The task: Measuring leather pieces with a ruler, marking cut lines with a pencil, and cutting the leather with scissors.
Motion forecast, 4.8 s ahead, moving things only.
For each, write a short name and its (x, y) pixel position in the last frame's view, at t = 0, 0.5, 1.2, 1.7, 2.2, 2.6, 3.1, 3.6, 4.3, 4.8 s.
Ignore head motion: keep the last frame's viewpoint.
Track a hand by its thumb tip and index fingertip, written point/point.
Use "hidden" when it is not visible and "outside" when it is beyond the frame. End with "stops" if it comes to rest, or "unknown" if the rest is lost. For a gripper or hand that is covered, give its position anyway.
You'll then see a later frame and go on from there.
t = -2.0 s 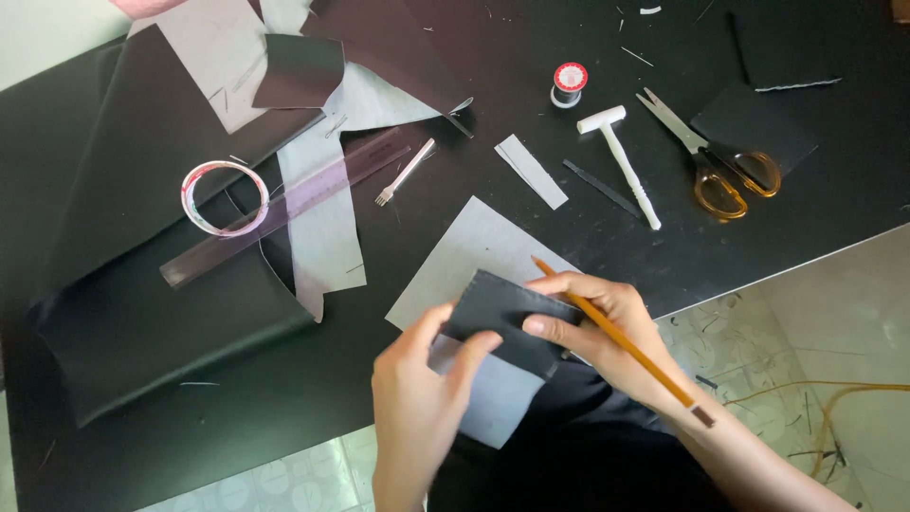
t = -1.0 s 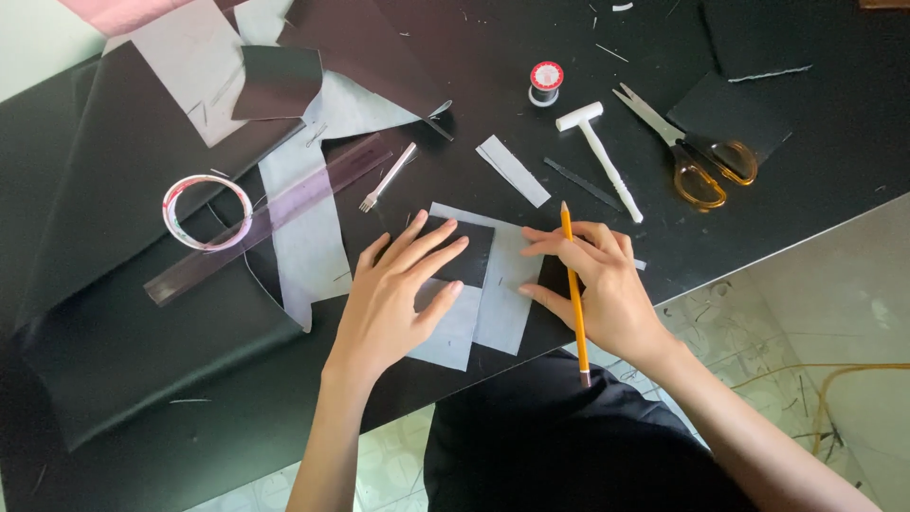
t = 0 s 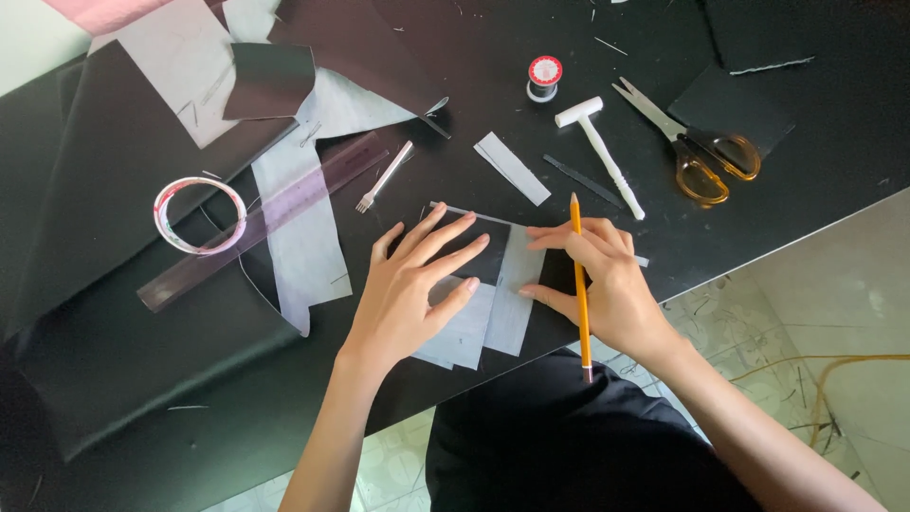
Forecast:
orange pencil: (582, 287) (580, 288) (581, 289) (579, 289) (580, 290) (579, 290) (587, 282) (640, 229) (608, 237) (611, 237)
right hand: (528, 294)/(526, 250) (526, 295)/(527, 251) (527, 296)/(525, 253) (528, 297)/(527, 255) (528, 298)/(528, 255) (528, 297)/(527, 256) (522, 278)/(529, 241) (633, 179)/(572, 173) (584, 184)/(540, 182) (584, 184)/(541, 180)

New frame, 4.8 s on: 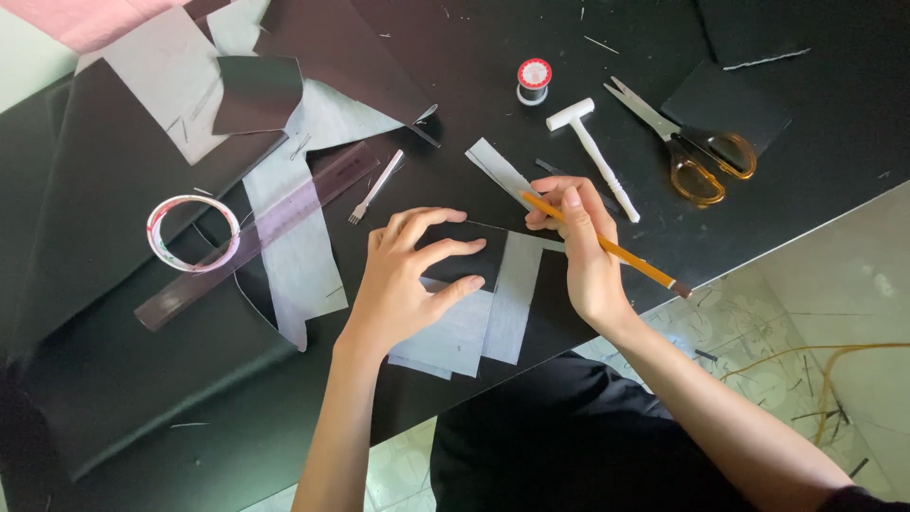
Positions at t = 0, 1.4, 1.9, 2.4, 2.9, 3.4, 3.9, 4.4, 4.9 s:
orange pencil: (606, 243) (576, 243) (572, 242) stops
right hand: (577, 191)/(534, 186) (488, 251)/(519, 285) (484, 254)/(516, 283) (488, 253)/(518, 281) stops

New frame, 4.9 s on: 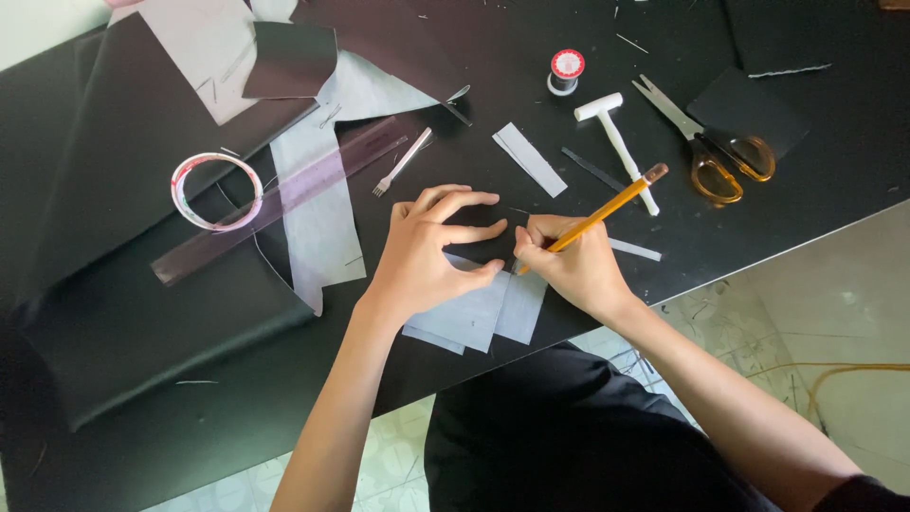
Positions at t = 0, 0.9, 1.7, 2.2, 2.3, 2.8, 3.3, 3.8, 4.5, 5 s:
orange pencil: (591, 220) (592, 287) (567, 298) (589, 314) (590, 325) (590, 331) (600, 319) (544, 164) (521, 171) (519, 173)
stitched black and gray leather pocket piece: (466, 269) (448, 281) (374, 337) (446, 301) (440, 290) (442, 283) stops
gray leather sheet with thin tail: (518, 283) (510, 271) (473, 252) (486, 233) (488, 230) (491, 232) stops
left hand: (496, 267)/(504, 239) (477, 265)/(483, 185) (335, 297)/(318, 265) (428, 236)/(416, 217) (417, 230)/(402, 200) (486, 282)/(448, 227) (476, 282)/(461, 241) (477, 283)/(465, 248) (474, 281)/(466, 247) (473, 271)/(466, 237)
right hand: (515, 234)/(542, 264) (546, 275)/(535, 254) (524, 275)/(525, 238) (544, 281)/(538, 270) (547, 284)/(541, 276) (551, 295)/(543, 289) (545, 285)/(542, 279) (484, 141)/(462, 163) (458, 159)/(449, 188) (455, 160)/(448, 188)

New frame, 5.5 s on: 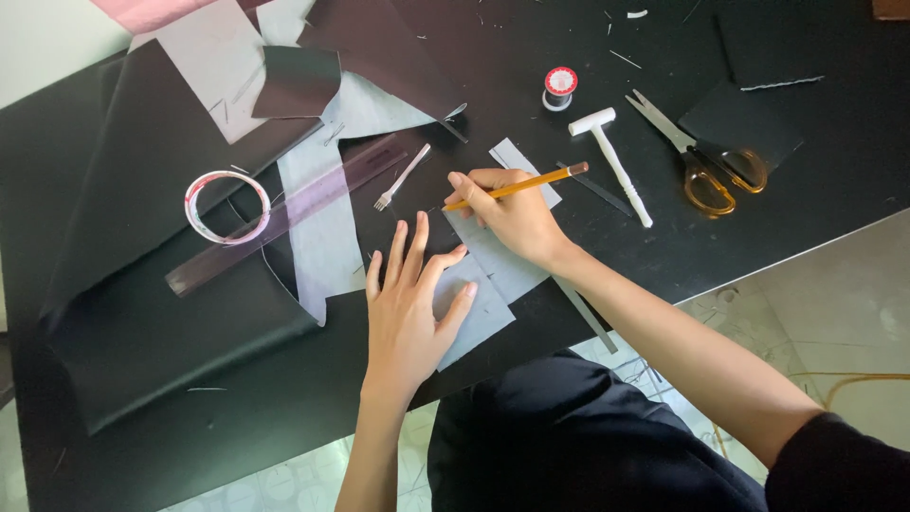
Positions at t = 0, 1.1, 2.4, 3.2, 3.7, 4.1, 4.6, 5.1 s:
orange pencil: (515, 188) (518, 184) (516, 191) (508, 199) (529, 222) (549, 238) (573, 238) (613, 248)
stitched black and gray leather pocket piece: (442, 287) (442, 289) (441, 290) (442, 289) (442, 289) (441, 289) (442, 291) (404, 310)
left hand: (472, 288)/(467, 254) (488, 307)/(478, 275) (490, 308)/(478, 274) (490, 309)/(476, 275) (492, 308)/(476, 276) (491, 308)/(477, 276) (490, 311)/(476, 273) (449, 323)/(434, 280)
right hand: (455, 177)/(449, 206) (455, 169)/(450, 203) (456, 185)/(458, 221) (445, 181)/(454, 216) (462, 207)/(475, 243) (488, 228)/(501, 270) (501, 201)/(497, 226) (550, 214)/(548, 211)

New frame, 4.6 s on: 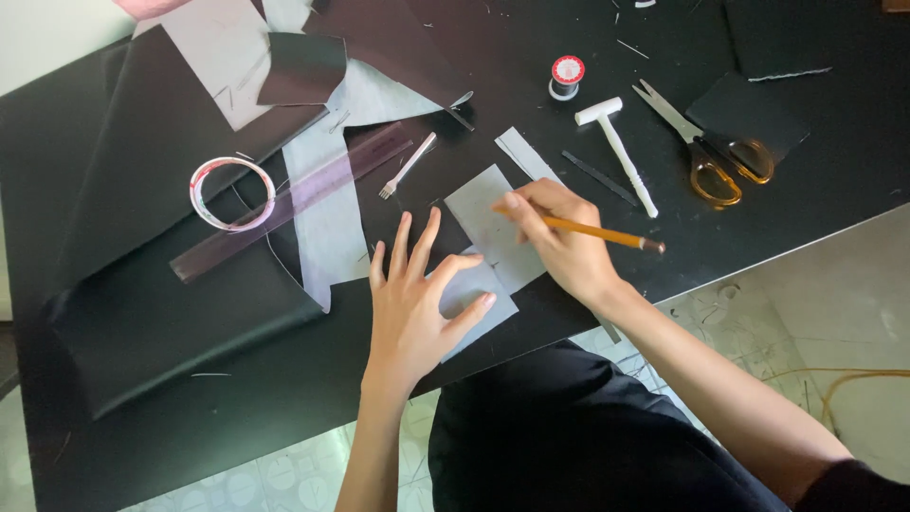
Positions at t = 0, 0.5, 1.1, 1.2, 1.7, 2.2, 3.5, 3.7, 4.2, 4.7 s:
orange pencil: (579, 228) (618, 237) (573, 189) (554, 171) (519, 168) (531, 168) (535, 180) (540, 187) (548, 239) (514, 170)
stitched black and gray leather pocket piece: (446, 280) (408, 298) (414, 301) (414, 300) (413, 298) (414, 297) (414, 297) (411, 297) (444, 277) (443, 276)
left hand: (494, 300)/(480, 262) (454, 312)/(439, 268) (488, 312)/(479, 267) (489, 312)/(478, 268) (487, 313)/(475, 266) (487, 313)/(476, 266) (485, 312)/(474, 266) (443, 303)/(436, 262) (480, 291)/(465, 238) (482, 291)/(465, 241)
right hand: (507, 190)/(502, 215) (556, 203)/(553, 201) (505, 176)/(512, 188) (485, 162)/(498, 190) (477, 137)/(469, 187) (491, 135)/(481, 194) (495, 151)/(491, 211) (494, 161)/(486, 190) (515, 250)/(505, 231) (474, 152)/(463, 176)

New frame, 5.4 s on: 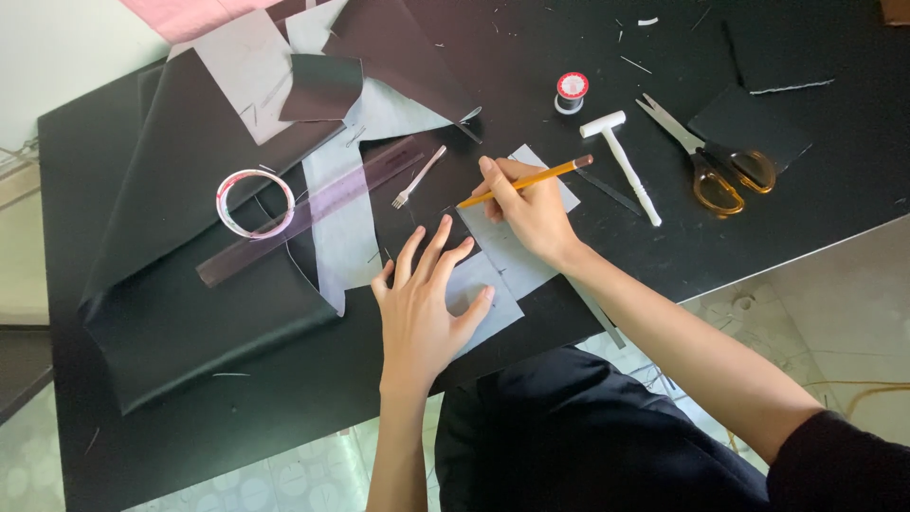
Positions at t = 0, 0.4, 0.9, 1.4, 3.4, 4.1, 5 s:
orange pencil: (525, 182) (521, 189) (523, 203) (551, 248) (623, 201) (550, 233) (579, 244)
stitched black and gray leather pocket piece: (454, 280) (454, 281) (452, 280) (451, 280) (404, 309) (436, 326) (457, 279)
gray leather sheet with thin tail: (502, 245) (502, 245) (502, 245) (502, 245) (502, 245) (492, 271) (531, 282)
left hand: (491, 290)/(474, 246) (492, 290)/(476, 246) (494, 292)/(474, 246) (493, 293)/(473, 245) outside (459, 390)/(467, 385) (488, 309)/(501, 276)
right hand: (483, 159)/(473, 195) (478, 166)/(473, 204) (479, 180)/(480, 219) (508, 232)/(516, 270) (594, 185)/(576, 187) (518, 261)/(535, 246) (548, 270)/(553, 258)

